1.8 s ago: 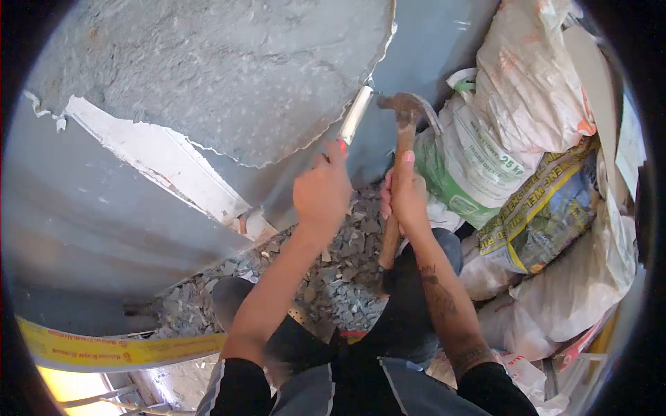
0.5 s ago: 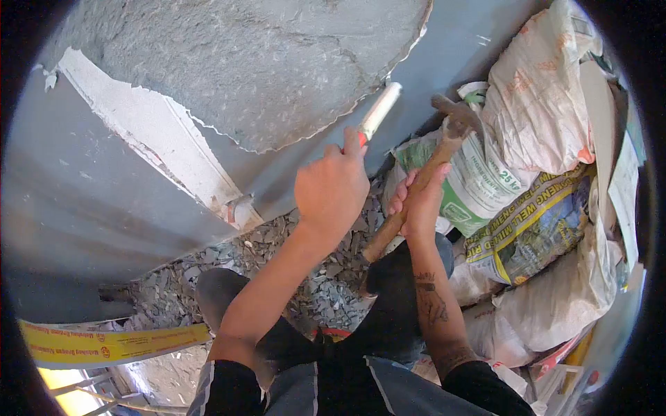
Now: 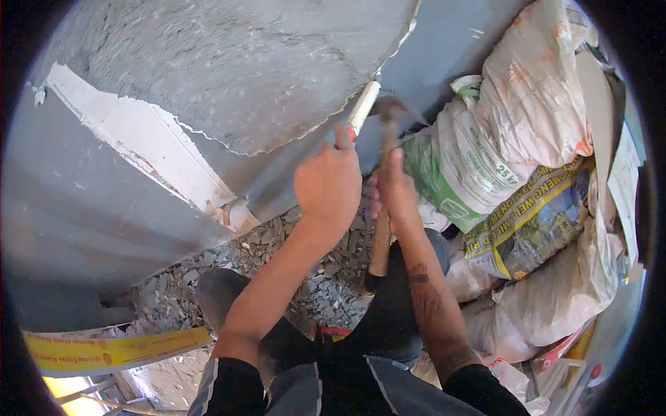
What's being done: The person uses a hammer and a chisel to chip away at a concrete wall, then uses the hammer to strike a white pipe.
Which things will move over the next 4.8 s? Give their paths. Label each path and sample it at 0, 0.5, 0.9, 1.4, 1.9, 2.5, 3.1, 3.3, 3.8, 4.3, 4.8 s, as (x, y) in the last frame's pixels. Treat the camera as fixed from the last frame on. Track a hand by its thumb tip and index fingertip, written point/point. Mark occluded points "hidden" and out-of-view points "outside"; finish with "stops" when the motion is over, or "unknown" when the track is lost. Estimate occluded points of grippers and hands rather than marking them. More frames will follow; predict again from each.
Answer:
claw hammer with wooden handle: (388, 161) (408, 152) (413, 156) (380, 168) (406, 155) (436, 167) (403, 165) (396, 153) (434, 171) (411, 166) (405, 152)
red and white pipe-like tool: (359, 114) (361, 118) (365, 124) (367, 122) (367, 121) (360, 118) (344, 117) (344, 116) (346, 116) (365, 147) (358, 129)
left hand: (351, 146)/(336, 132) (354, 153)/(342, 151) (364, 154)/(354, 161) (374, 152)/(365, 163) (364, 152)/(352, 153) (350, 144)/(344, 152) (324, 144)/(312, 147) (323, 143)/(311, 147) (327, 145)/(315, 151) (362, 174)/(347, 165) (351, 161)/(339, 139)
right hand: (411, 152)/(381, 181) (429, 149)/(391, 173) (443, 151)/(403, 170) (393, 149)/(374, 188) (421, 152)/(389, 181) (451, 178)/(402, 180) (410, 167)/(371, 180) (413, 162)/(371, 176) (434, 169)/(389, 180) (428, 159)/(390, 182) (417, 156)/(392, 179)

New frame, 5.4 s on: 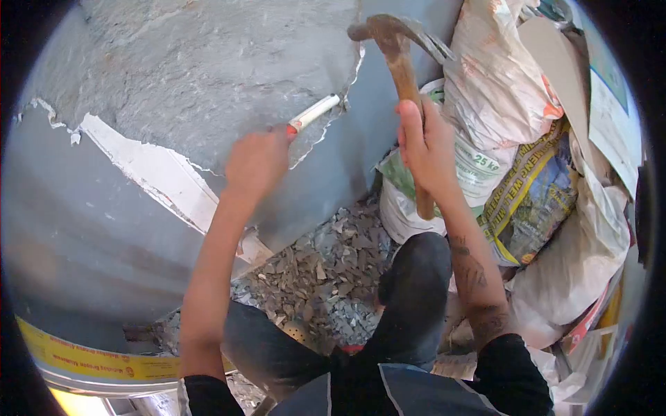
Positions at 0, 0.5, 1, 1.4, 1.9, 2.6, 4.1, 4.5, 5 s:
claw hammer with wooden handle: (408, 94) (439, 69) (432, 83) (442, 88) (451, 100) (385, 144) (409, 151) (408, 151) (400, 157)
red and white pipe-like tool: (310, 115) (310, 122) (310, 124) (309, 124) (307, 125) (305, 136) (333, 150) stops
left hand: (290, 134)/(278, 138) (290, 144)/(281, 139) (289, 142)/(280, 141) (286, 142)/(276, 142) (286, 142)/(278, 142) (289, 163)/(277, 164) (306, 182)/(304, 166) (322, 184)/(313, 174) (321, 185)/(313, 172)
right hand: (401, 104)/(404, 121) (397, 85)/(409, 98) (397, 84)/(412, 95) (406, 78)/(422, 92) (416, 85)/(425, 105) (375, 136)/(378, 160) (409, 142)/(394, 166) (412, 144)/(391, 167) (411, 152)/(382, 171)

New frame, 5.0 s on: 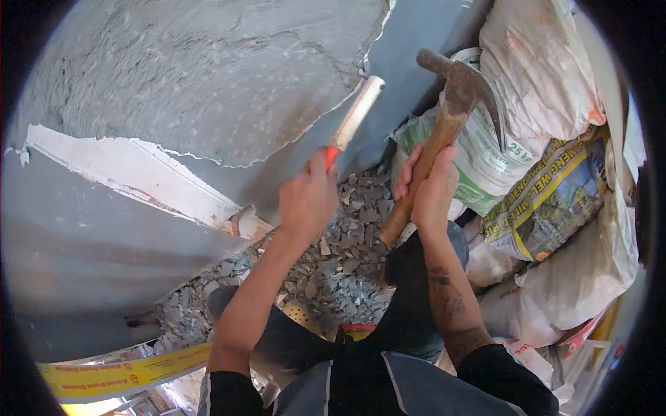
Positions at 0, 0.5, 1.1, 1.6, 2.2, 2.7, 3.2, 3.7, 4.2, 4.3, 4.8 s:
claw hammer with wooden handle: (439, 144) (435, 139) (418, 136) (452, 151) (443, 147) (414, 116) (393, 122) (456, 119) (402, 125) (376, 154) (308, 143)
red and white pipe-like tool: (352, 122) (349, 116) (349, 110) (366, 126) (341, 114) (322, 105) (325, 120) (312, 100) (321, 156) (294, 203) (242, 266)
left hand: (332, 166)/(322, 150) (334, 159)/(323, 141) (336, 158)/(325, 146) (347, 166)/(335, 158) (331, 154)/(320, 157) (306, 139)/(302, 150) (313, 146)/(300, 150) (293, 135)/(299, 157) (295, 192)/(285, 185) (266, 226)/(258, 222) (220, 280)/(210, 271)
right hand: (455, 141)/(413, 157) (451, 143)/(408, 158) (415, 141)/(398, 161) (467, 161)/(420, 161) (455, 151)/(421, 143) (408, 118)/(404, 114) (390, 130)/(408, 134) (445, 110)/(430, 127) (396, 100)/(389, 117) (381, 108)/(378, 123) (315, 149)/(320, 139)

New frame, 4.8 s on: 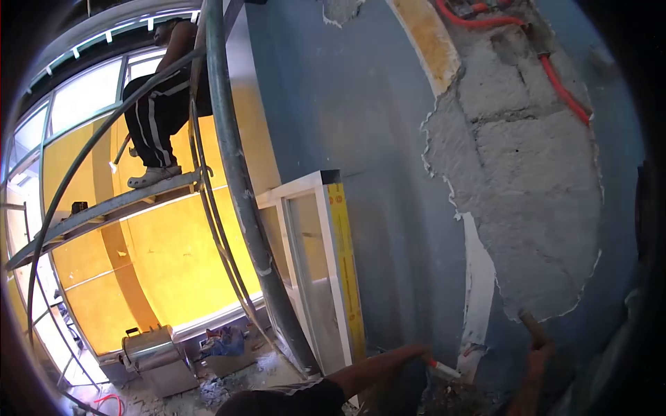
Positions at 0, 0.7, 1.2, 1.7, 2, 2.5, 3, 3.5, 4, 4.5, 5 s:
claw hammer with wooden handle: (538, 333) (559, 337) (603, 339) (576, 352) (585, 337) (584, 341) (592, 289) (580, 233) (580, 240) (582, 246) (546, 365)
red and white pipe-like tool: (444, 369) (443, 343) (468, 352) (472, 334) (537, 291) (562, 280) (561, 281) (560, 281) (561, 282) (565, 303) (553, 319)
left hand: (429, 361)/(430, 354) (420, 350)/(417, 345) (442, 352)/(442, 345) (453, 344)/(450, 343) (518, 303)/(515, 311) (550, 290)/(546, 295) (550, 296)/(545, 298) (548, 296)/(544, 295) (548, 297)/(543, 297) (550, 310)/(544, 312) (543, 325)/(538, 324)
right hand: (539, 338)/(544, 335) (566, 345)/(555, 341) (606, 342)/(599, 340) (589, 331)/(588, 334) (578, 326)/(579, 328) (584, 338)/(581, 342) (582, 290)/(590, 294) (568, 241)/(584, 249) (569, 249)/(583, 252) (567, 246)/(583, 253) (551, 345)/(550, 353)

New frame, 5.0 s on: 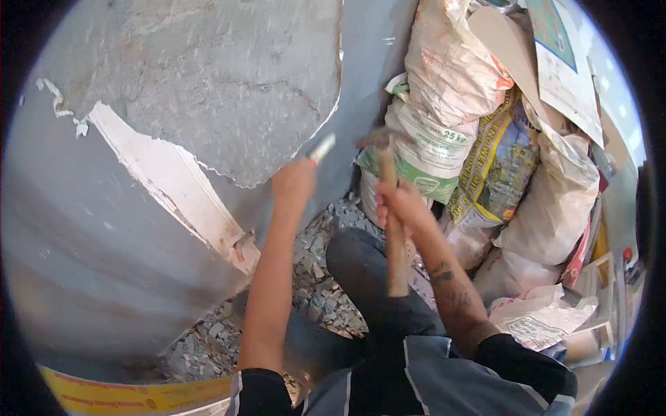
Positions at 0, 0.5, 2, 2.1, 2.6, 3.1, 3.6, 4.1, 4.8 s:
claw hammer with wooden handle: (391, 198) (325, 240) (328, 245) stops
red and white pipe-like tool: (321, 151) (294, 166) (218, 102) (237, 102) (301, 130) (298, 120) (307, 143) (303, 128) (309, 152)
left hand: (313, 164)/(301, 168) (287, 180)/(274, 176) (241, 129)/(230, 136) (254, 129)/(242, 138) (289, 151)/(277, 149) (288, 147)/(270, 148) (295, 167)/(281, 170) (296, 151)/(278, 158) (297, 170)/(284, 176)
right hand: (376, 177)/(378, 184) (326, 218)/(323, 223) (319, 235)/(318, 236) stops

